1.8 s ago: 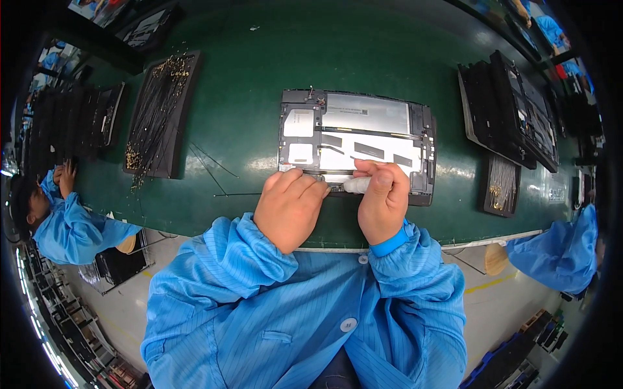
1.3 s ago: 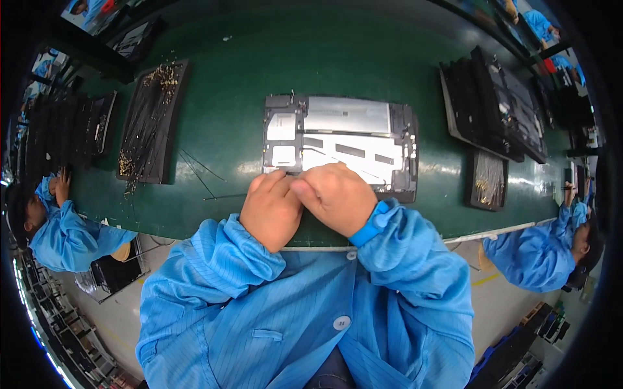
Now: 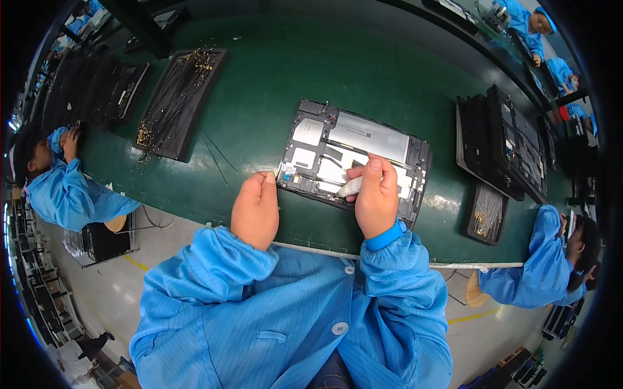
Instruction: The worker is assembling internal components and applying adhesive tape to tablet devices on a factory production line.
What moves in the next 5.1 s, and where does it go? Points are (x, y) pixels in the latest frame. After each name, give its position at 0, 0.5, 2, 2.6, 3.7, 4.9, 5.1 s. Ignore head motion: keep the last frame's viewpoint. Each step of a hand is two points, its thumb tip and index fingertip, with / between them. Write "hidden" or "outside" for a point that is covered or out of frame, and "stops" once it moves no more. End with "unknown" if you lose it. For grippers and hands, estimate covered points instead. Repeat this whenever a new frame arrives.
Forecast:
opened tablet on black foam tray: (355, 160) (355, 160) (355, 160) (355, 160) (355, 160) (340, 163) (345, 151)
white pen-shaped pressing tool: (350, 188) (350, 188) hidden hidden (397, 216) (411, 247) (421, 235)
thin black antenna cable: (278, 199) (305, 203) hidden hidden hidden hidden hidden
thin grey antenna cable: hidden hidden (473, 238) hidden (371, 195) hidden hidden
left hand: (275, 177)/(273, 177) (308, 220)/(308, 229) (290, 181)/(297, 199) (330, 250)/(336, 234) (362, 213)/(367, 205) (288, 143)/(276, 135) (285, 133)/(292, 139)
right hand: (372, 162)/(365, 158) (369, 163)/(362, 159) (473, 247)/(473, 249) (431, 256)/(426, 253) (413, 213)/(414, 205) (418, 203)/(403, 206) (427, 188)/(407, 193)

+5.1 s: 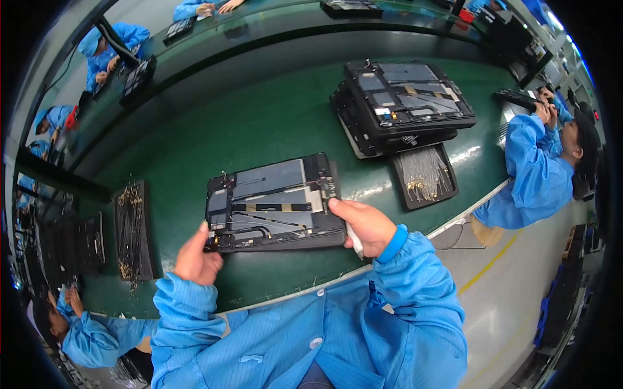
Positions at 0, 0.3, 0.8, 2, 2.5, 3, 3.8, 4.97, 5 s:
opened tablet on black foam tray: (273, 204) (261, 165) (125, 166) stops
white pen-shaped pressing tool: (355, 242) hidden hidden hidden hidden (300, 297) (293, 256) (283, 238) (288, 234)
thin black antenna cable: hidden hidden hidden (170, 263) (187, 277) (187, 275) (187, 270) (206, 266) (206, 266)
left hand: (205, 228)/(213, 228) (197, 193)/(205, 192) (353, 100)/(348, 125) (192, 283)/(176, 268) (234, 316)/(226, 309) (273, 288)/(263, 263) (258, 268)/(259, 259) (248, 273)/(247, 272) (240, 273)/(244, 275)
right hand: (332, 203)/(322, 215) (355, 205)/(354, 198) (365, 240)/(369, 231) (295, 277)/(295, 269) (304, 270)/(305, 263) (274, 269)/(272, 281) (293, 231)/(300, 216) (283, 223)/(286, 218) (297, 211)/(296, 206)

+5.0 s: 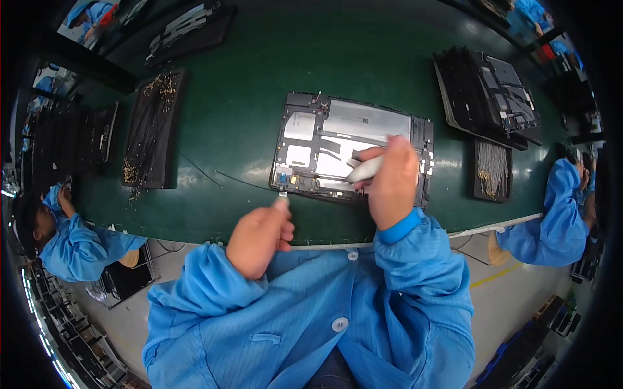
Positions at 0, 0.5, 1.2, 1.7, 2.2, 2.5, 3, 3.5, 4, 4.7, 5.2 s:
white pen-shaped pressing tool: (364, 171) (369, 173) hidden hidden hidden hidden hidden (398, 263) (402, 200) (415, 213) (423, 222)
thin black antenna cable: (243, 182) (297, 209) hidden hidden hidden hidden hidden hidden hidden hidden hidden
thin grey antenna cable: hidden hidden hidden hidden hidden (488, 185) (506, 189) (373, 225) (371, 182) hidden hidden
left hand: (286, 201)/(287, 205) (294, 220)/(298, 219) (279, 186)/(283, 194) (274, 177)/(279, 192) (271, 173)/(279, 190) (280, 182)/(284, 194) (300, 212)/(293, 200) (354, 228)/(368, 219) (363, 202)/(369, 193) (364, 184)/(370, 177) (263, 125)/(257, 141)
right hand: (390, 148)/(379, 143) (402, 143)/(386, 137) (284, 157)/(287, 156) (280, 150)/(280, 151) (483, 200)/(488, 192) (482, 203)/(486, 197) (500, 210)/(499, 207) (389, 224)/(374, 226) (424, 190)/(414, 182) (417, 180)/(415, 171) (420, 177)/(407, 187)

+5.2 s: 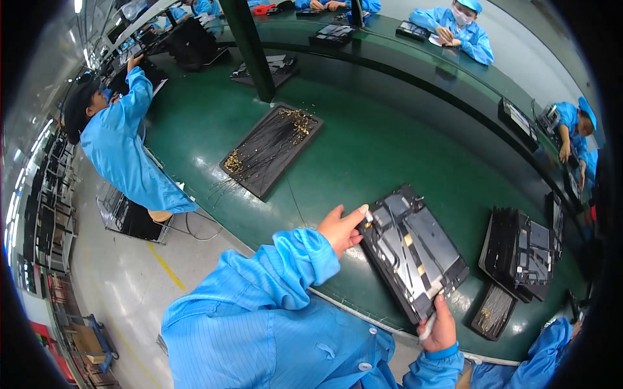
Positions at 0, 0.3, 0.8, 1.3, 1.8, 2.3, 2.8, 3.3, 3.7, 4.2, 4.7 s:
opened tablet on black foam tray: (411, 251) (407, 202) (360, 104) (336, 83) stops
opened tablet on black foam tray: (533, 253) (533, 253) (533, 253) (535, 253) (518, 255) (525, 262) (435, 235) (404, 238) stops
white pen-shaped pressing tool: (427, 328) (410, 292) hidden hidden hidden hidden (463, 318) (437, 308) (412, 297) (376, 279) (374, 298)
thin black antenna cable: (295, 201) (295, 201) (295, 201) (295, 201) (295, 201) (295, 201) (295, 201) (295, 201) (295, 201) (348, 222) (338, 218)
left hand: (363, 207)/(345, 212) (411, 240)/(409, 242) (380, 121)/(383, 134) (516, 260)/(500, 260) (506, 269)/(492, 234) (510, 272)/(506, 245) (384, 216)/(383, 202) (272, 196)/(284, 183) (296, 189)/(299, 182) (330, 216)/(344, 204) (336, 257)/(351, 246)
right hand: (442, 295)/(429, 299) (425, 261)/(412, 267) (421, 311)/(425, 307) (422, 310)/(428, 303) (546, 277)/(544, 288) (550, 293)/(543, 291) (483, 291)/(487, 284) (448, 294)/(454, 291) (438, 292)/(439, 290) (363, 267)/(364, 259) (358, 291)/(353, 302)

